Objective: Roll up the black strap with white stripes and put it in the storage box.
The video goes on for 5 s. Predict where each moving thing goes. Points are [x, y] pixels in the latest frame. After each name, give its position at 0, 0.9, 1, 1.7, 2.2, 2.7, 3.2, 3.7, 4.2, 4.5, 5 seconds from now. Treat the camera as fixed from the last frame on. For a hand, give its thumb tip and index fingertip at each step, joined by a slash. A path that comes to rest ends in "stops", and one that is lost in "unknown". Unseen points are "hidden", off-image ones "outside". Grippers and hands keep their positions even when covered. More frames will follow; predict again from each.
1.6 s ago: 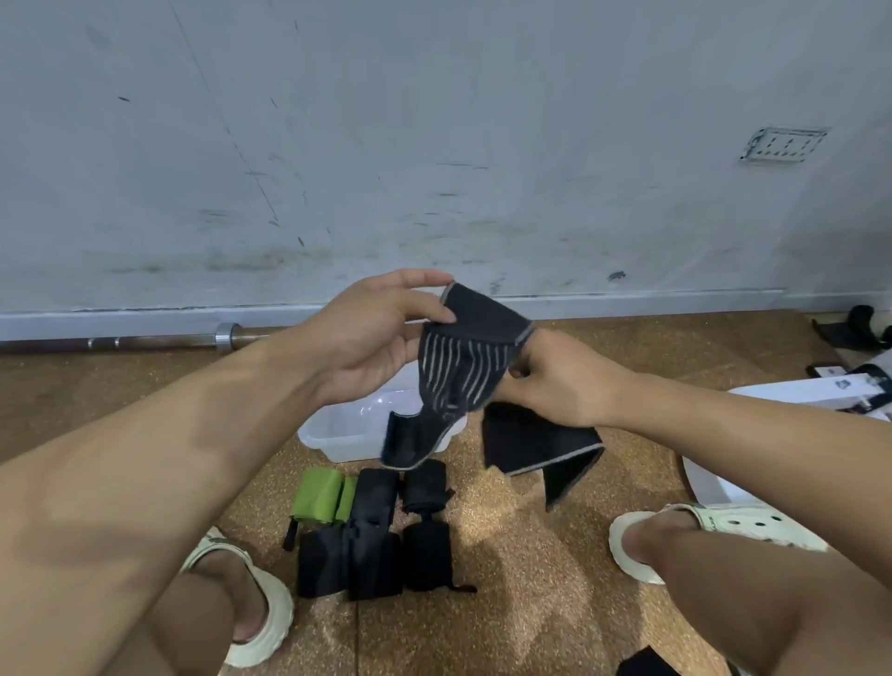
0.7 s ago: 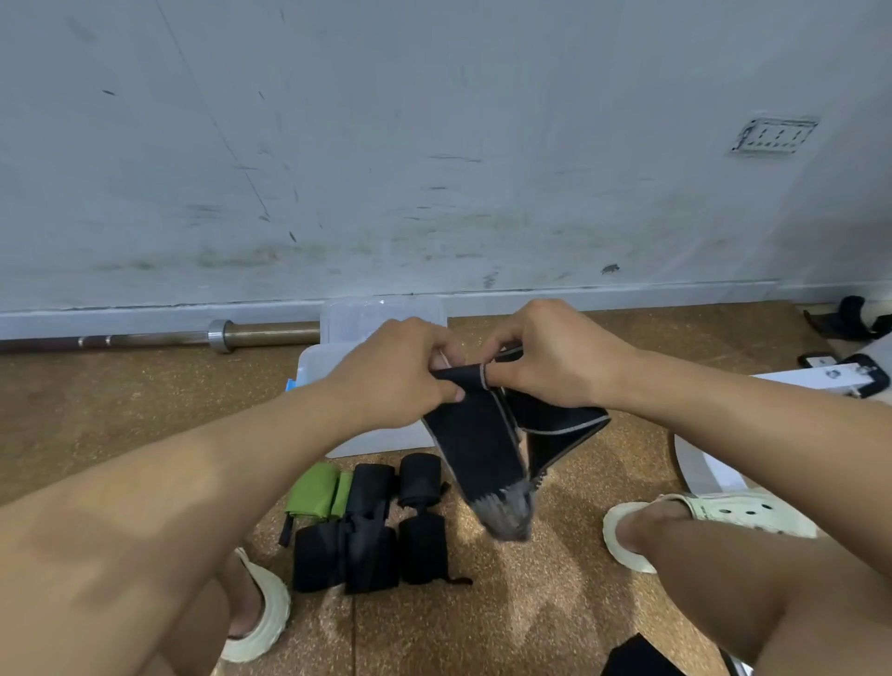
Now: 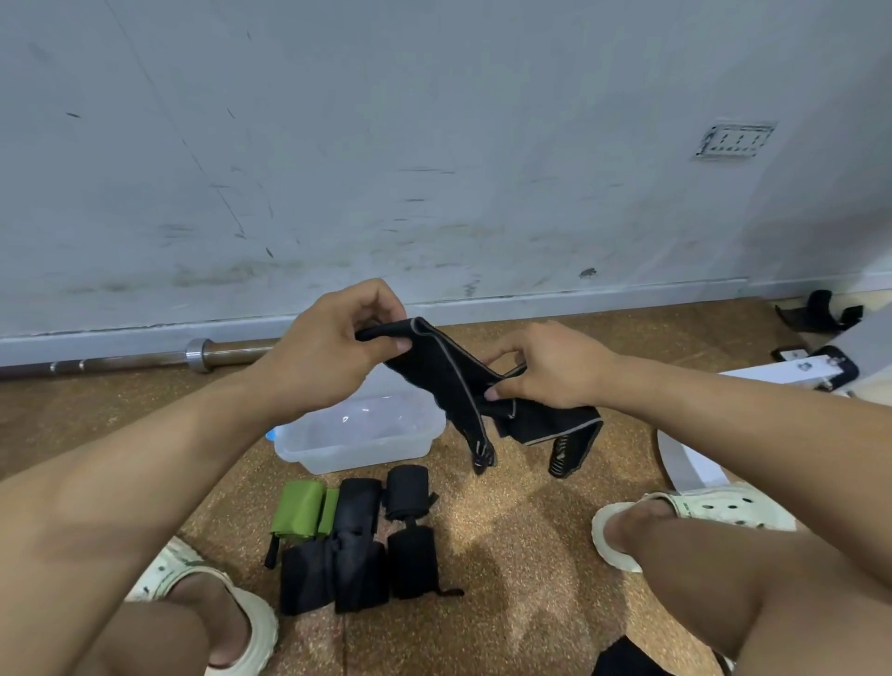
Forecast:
black strap with white stripes: [443, 376] [460, 440] [443, 416] [410, 350] [407, 329] [407, 357] [422, 371] [425, 364] [425, 360] [445, 374] [429, 369]
black strap with white stripes: [555, 422] [553, 423] [543, 420] [467, 382] [458, 390] [465, 379] [505, 433] [513, 444] [508, 432] [514, 463] [507, 447]
left hand: [408, 344]/[403, 335] [437, 379]/[440, 362] [425, 350]/[419, 332] [409, 323]/[388, 304] [411, 320]/[388, 299] [416, 328]/[388, 259] [418, 321]/[401, 244] [409, 288]/[349, 243] [401, 293]/[333, 267] [423, 323]/[365, 271] [397, 320]/[342, 280]
right hand: [484, 393]/[475, 370] [470, 358]/[465, 371] [471, 340]/[462, 351] [487, 361]/[462, 285] [463, 339]/[457, 301] [481, 308]/[472, 300] [463, 318]/[460, 299] [453, 333]/[451, 333] [450, 346]/[453, 352] [454, 330]/[468, 346] [469, 328]/[473, 337]

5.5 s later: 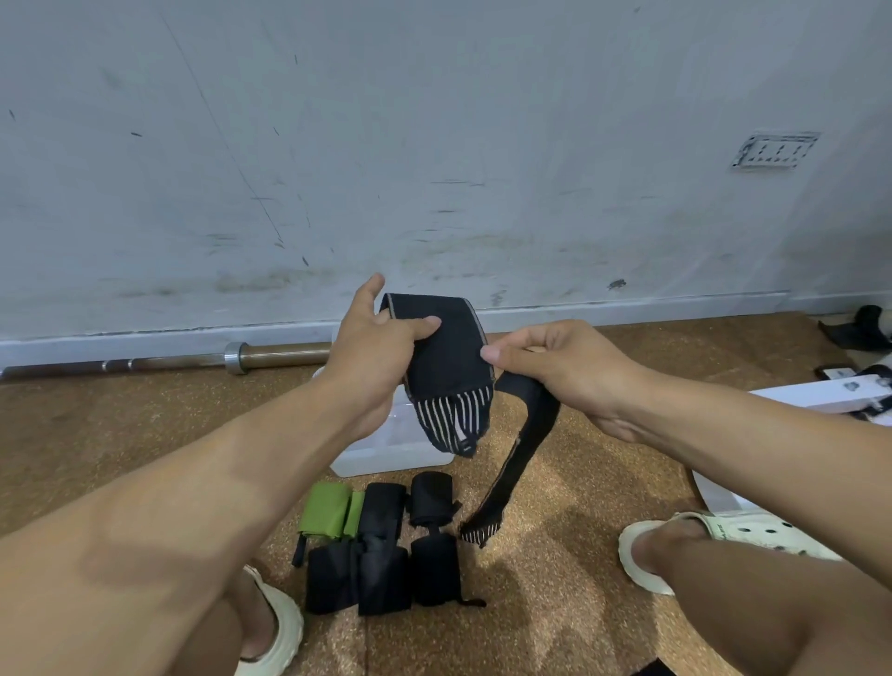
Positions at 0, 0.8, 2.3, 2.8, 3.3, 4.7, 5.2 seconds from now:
black strap with white stripes: [443, 355] [447, 320] [453, 318] [463, 332] [446, 438] [434, 459] [447, 458]
black strap with white stripes: [524, 439] [501, 438] [491, 424] [494, 426] [500, 414] [497, 425] [498, 424]
left hand: [434, 322]/[379, 276] [437, 333]/[374, 247] [453, 347]/[395, 259] [486, 340]/[419, 270] [454, 329]/[412, 283] [467, 339]/[455, 282] [483, 351]/[447, 290]
right hand: [482, 352]/[481, 354] [484, 369]/[493, 338] [484, 352]/[493, 341] [488, 346]/[519, 325] [492, 329]/[521, 313] [498, 331]/[520, 295] [494, 335]/[515, 303]

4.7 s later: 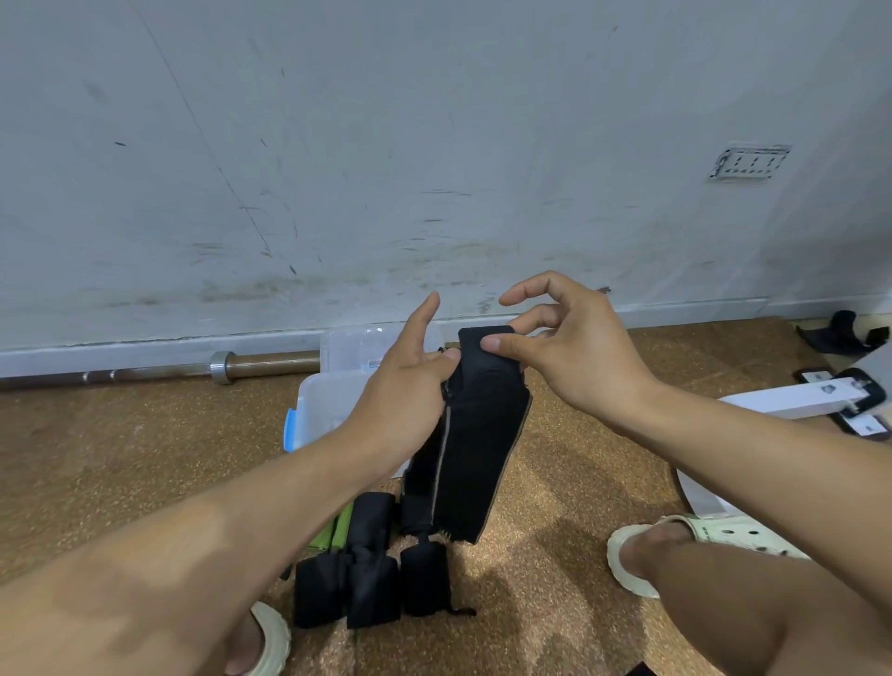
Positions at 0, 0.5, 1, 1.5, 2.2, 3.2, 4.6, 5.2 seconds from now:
black strap with white stripes: [421, 467] [433, 466] [439, 347] [445, 340] [456, 336] [443, 417] [479, 390] [474, 377]
black strap with white stripes: [482, 432] [483, 432] [476, 429] [464, 442] [463, 440] [451, 541] [473, 526] [468, 536]
left hand: [453, 347]/[441, 291] [468, 359]/[432, 299] [457, 344]/[394, 300] [451, 345]/[379, 303] [445, 332]/[377, 296] [454, 354]/[445, 277] [461, 361]/[468, 346] [472, 360]/[468, 334]
right hand: [482, 340]/[503, 304] [479, 344]/[499, 312] [472, 355]/[505, 289] [461, 360]/[492, 302] [462, 368]/[492, 297] [491, 352]/[501, 403] [486, 365]/[482, 309] [482, 336]/[493, 303]

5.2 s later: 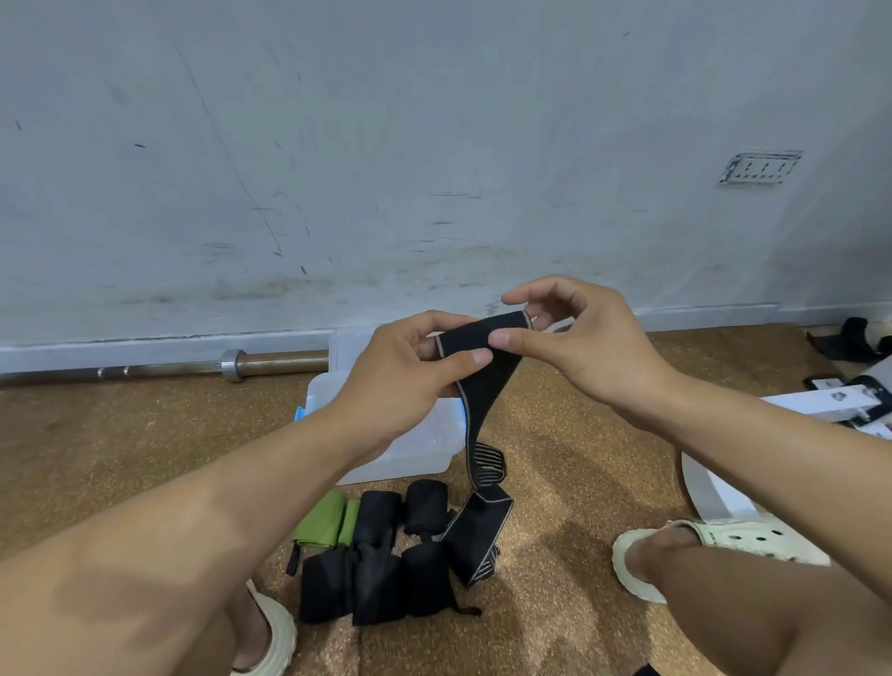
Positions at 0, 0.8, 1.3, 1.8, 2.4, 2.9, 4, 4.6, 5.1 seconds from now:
black strap with white stripes: [484, 376] [485, 390] [492, 402] [485, 397] [491, 395] [484, 389] [475, 392] [471, 394] [464, 384]
black strap with white stripes: [477, 532] [473, 538] [475, 542] [476, 543] [472, 545] [472, 542] [468, 534] [449, 530] [441, 524]
left hand: [482, 360]/[478, 335] [474, 346]/[479, 338] [479, 364]/[476, 348] [471, 339]/[482, 345] [474, 349]/[478, 343] [485, 359]/[481, 343] [467, 352]/[471, 333] [463, 325]/[488, 339] [460, 351]/[458, 322]
right hand: [492, 337]/[503, 304] [495, 354]/[501, 329] [496, 361]/[491, 340] [487, 358]/[486, 333] [500, 350]/[493, 323] [500, 353]/[502, 319] [496, 338]/[489, 312] [493, 355]/[488, 327] [484, 348]/[477, 322]

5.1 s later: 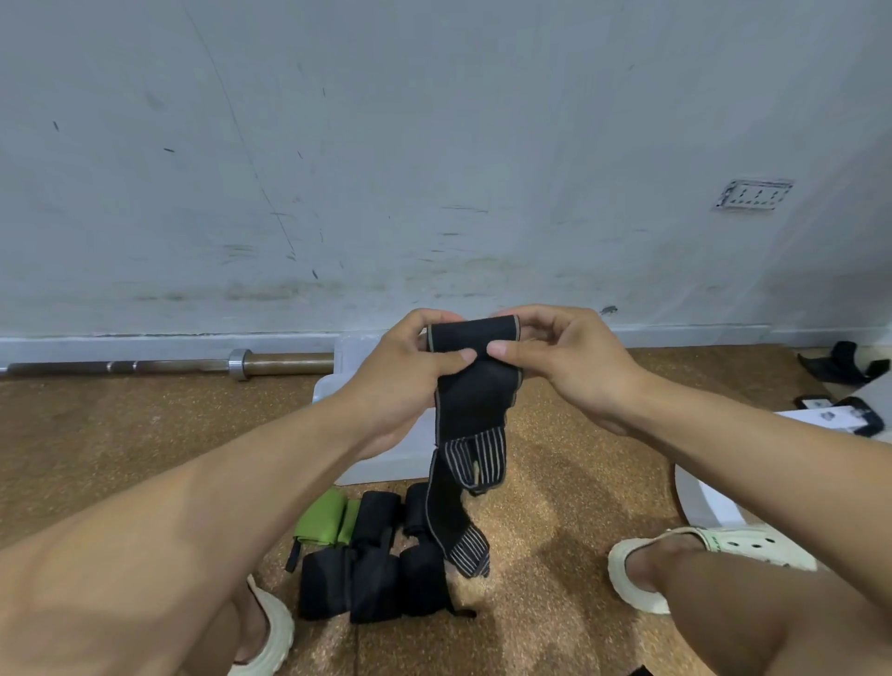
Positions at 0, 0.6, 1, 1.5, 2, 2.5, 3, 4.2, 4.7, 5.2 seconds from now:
black strap with white stripes: [474, 383] [440, 355] [450, 337] [434, 339] [441, 326] [445, 326] [441, 322] hidden hidden hidden
black strap with white stripes: [449, 513] [423, 480] [455, 474] [433, 454] [442, 429] [435, 418] [435, 414] [443, 372] [443, 387] [435, 378]
left hand: [471, 352]/[470, 326] [444, 324]/[438, 292] [439, 283]/[456, 292] [435, 327]/[433, 302] [443, 327]/[437, 304] [434, 304]/[457, 322] [435, 326]/[441, 312] [445, 339]/[438, 315] [448, 348]/[438, 315] [442, 342]/[438, 322]
right hand: [494, 350]/[488, 326] [458, 321]/[450, 296] [464, 308]/[465, 276] [450, 323]/[441, 308] [457, 312]/[454, 305] [459, 320]/[458, 296] [459, 322]/[450, 304] [456, 341]/[453, 306] [456, 334]/[449, 320] [461, 331]/[448, 318]

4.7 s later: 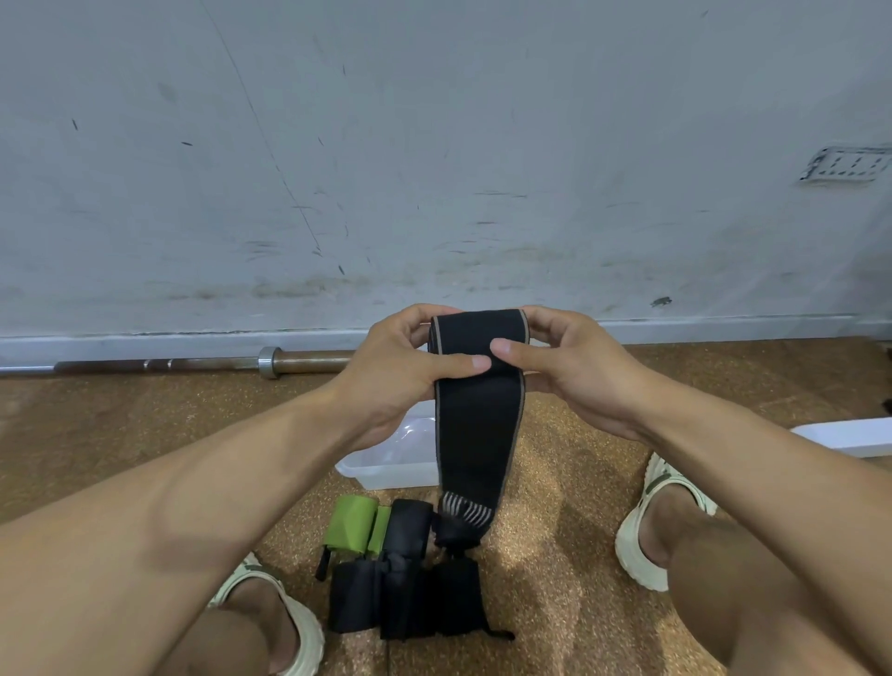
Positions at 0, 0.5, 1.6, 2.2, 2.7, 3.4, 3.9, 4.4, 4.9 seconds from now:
black strap with white stripes: [479, 407] [470, 398] [471, 397] [470, 394] [465, 383] [479, 375] [466, 381] [462, 375] [473, 370]
left hand: [485, 364]/[473, 322] [478, 356]/[472, 331] [475, 374]/[472, 323] [463, 327]/[464, 314] [473, 346]/[458, 307] [472, 317]/[472, 324] [457, 338]/[467, 312] [450, 328]/[454, 310] [457, 323]/[454, 313]
right hand: [494, 346]/[485, 328] [501, 344]/[485, 326] [495, 330]/[471, 335] [476, 367]/[471, 317] [483, 359]/[474, 321] [491, 369]/[482, 304] [481, 340]/[465, 340] [480, 344]/[474, 315] [484, 352]/[485, 293]

